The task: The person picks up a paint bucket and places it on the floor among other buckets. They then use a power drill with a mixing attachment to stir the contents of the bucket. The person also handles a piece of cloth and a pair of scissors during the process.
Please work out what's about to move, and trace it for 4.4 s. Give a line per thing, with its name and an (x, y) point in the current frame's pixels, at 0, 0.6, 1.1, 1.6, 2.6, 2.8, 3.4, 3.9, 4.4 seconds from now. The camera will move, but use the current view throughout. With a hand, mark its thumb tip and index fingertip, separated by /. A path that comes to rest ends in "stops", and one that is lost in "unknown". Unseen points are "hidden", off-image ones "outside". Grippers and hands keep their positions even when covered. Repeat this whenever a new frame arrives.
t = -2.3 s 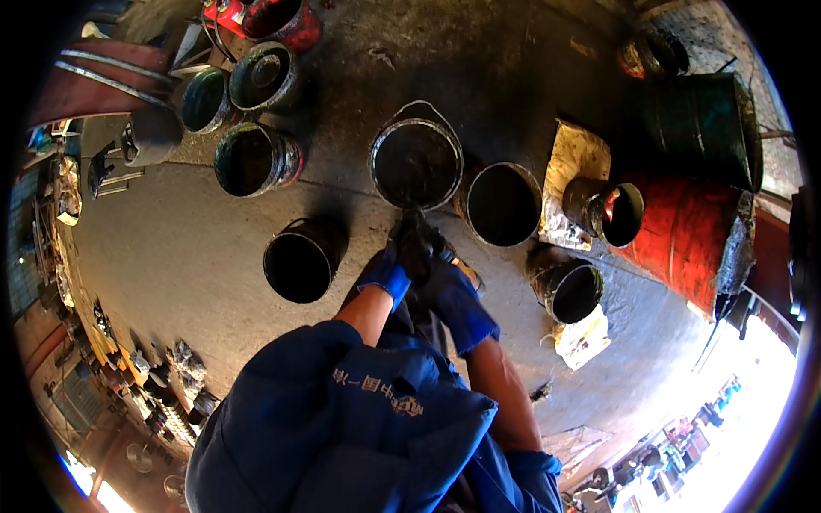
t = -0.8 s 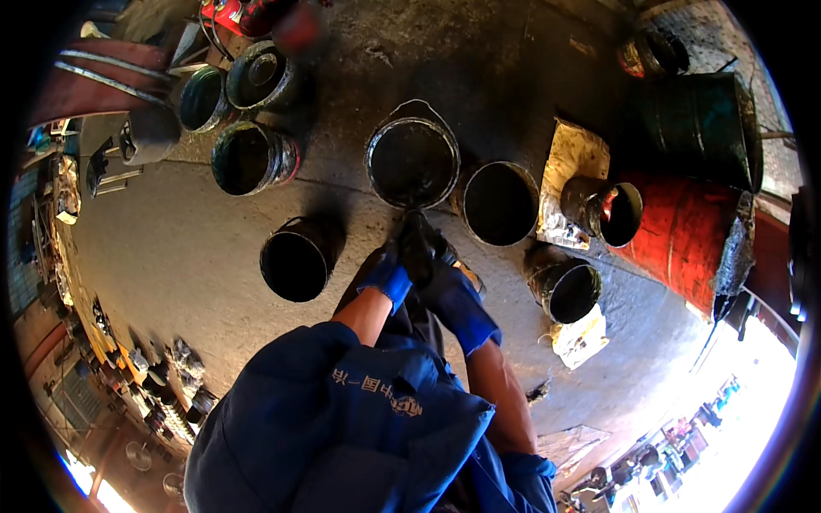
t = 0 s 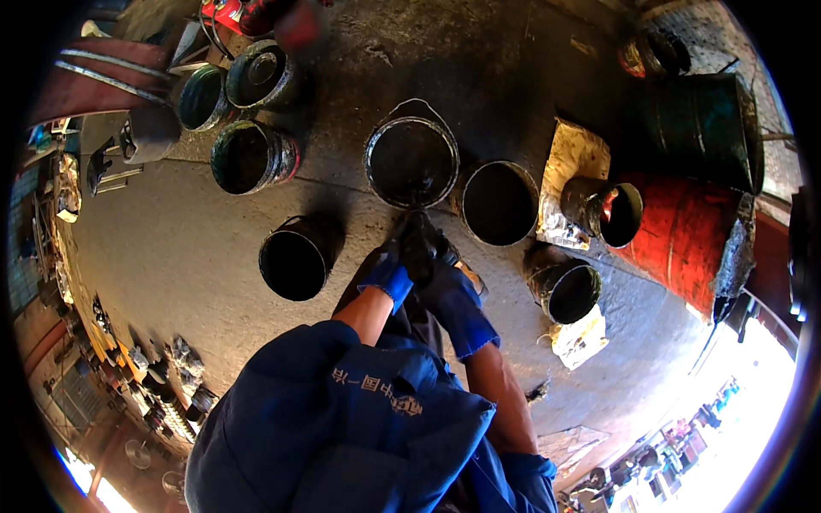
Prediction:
left hand: (404, 225)/(411, 236) (421, 218)/(416, 234) (411, 220)/(413, 228) (415, 222)/(419, 230) (426, 217)/(423, 227) (428, 216)/(423, 228) (425, 217)/(420, 227) (424, 220)/(429, 222) (425, 219)/(418, 225)

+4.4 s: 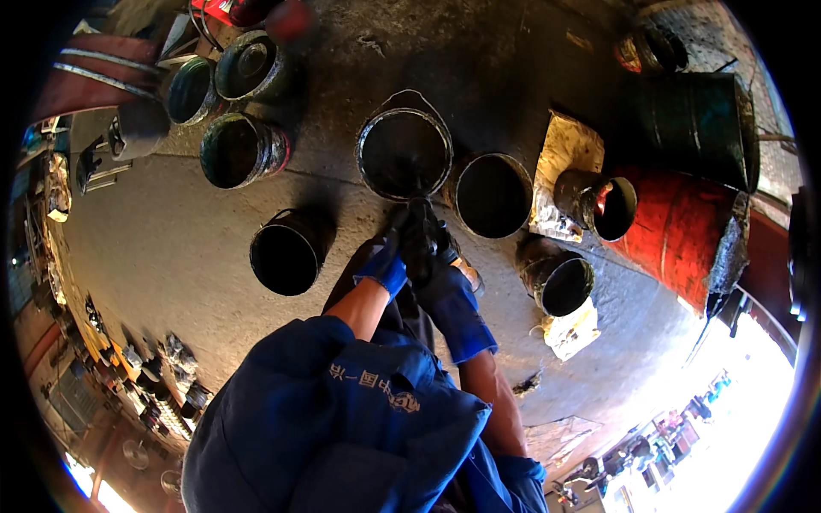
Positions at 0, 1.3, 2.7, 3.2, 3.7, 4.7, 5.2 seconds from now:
black power drill with mixing attachment: (419, 239) (405, 230) (394, 243) (394, 249) (404, 249) (421, 249) (426, 252)
left hand: (411, 213)/(405, 219) (397, 199)/(417, 208) (386, 213)/(390, 222) (386, 216)/(398, 219) (392, 219)/(407, 219) (415, 214)/(425, 223) (414, 221)/(412, 238)

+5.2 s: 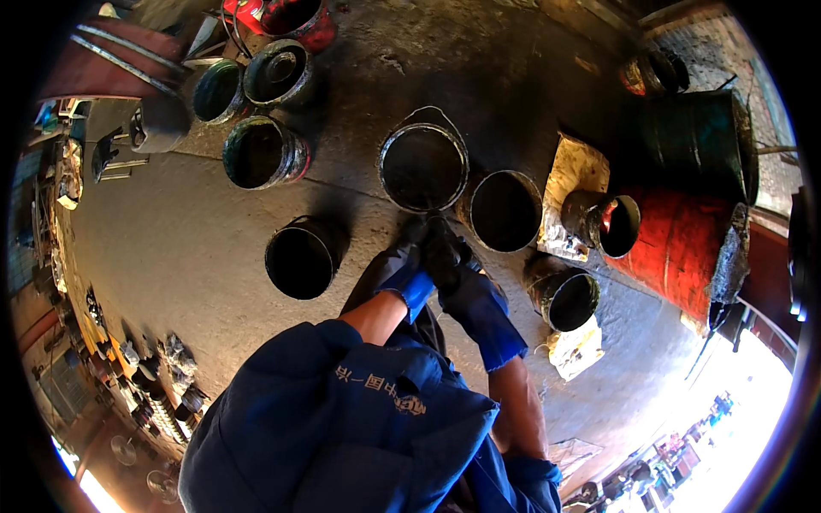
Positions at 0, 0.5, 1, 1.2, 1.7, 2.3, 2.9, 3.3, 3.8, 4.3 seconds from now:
black power drill with mixing attachment: (440, 254) (430, 253) (428, 251) (422, 248) (431, 244) (425, 239) (427, 235) (432, 235) (439, 239) (438, 240)
left hand: (427, 227)/(425, 243) (410, 239)/(411, 245) (404, 223)/(403, 240) (410, 219)/(404, 235) (410, 218)/(408, 235) (421, 208)/(424, 216) (417, 207)/(421, 213) (419, 207)/(422, 213) (425, 210)/(437, 213) (423, 211)/(441, 211)
right hand: (443, 290)/(450, 282) (438, 291)/(443, 283) (433, 280)/(437, 276) (432, 285)/(436, 280) (434, 276)/(439, 274) (430, 269)/(441, 270) (428, 273)/(437, 267) (433, 277)/(441, 270) stops

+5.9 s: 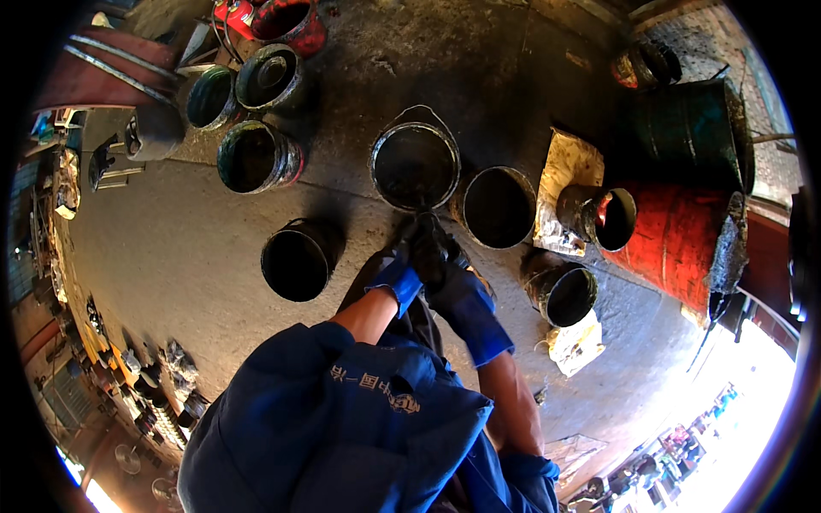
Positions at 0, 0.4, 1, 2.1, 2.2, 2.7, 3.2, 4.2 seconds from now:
black power drill with mixing attachment: (428, 251) (420, 249) (423, 245) (419, 236) (417, 235) (418, 232) (424, 232) (435, 234)
left hand: (416, 225)/(419, 234) (402, 221)/(402, 232) (410, 223)/(408, 234) (409, 210)/(410, 212) (407, 210)/(410, 213) (412, 201)/(410, 217) (413, 197)/(422, 202) (422, 208)/(440, 215)

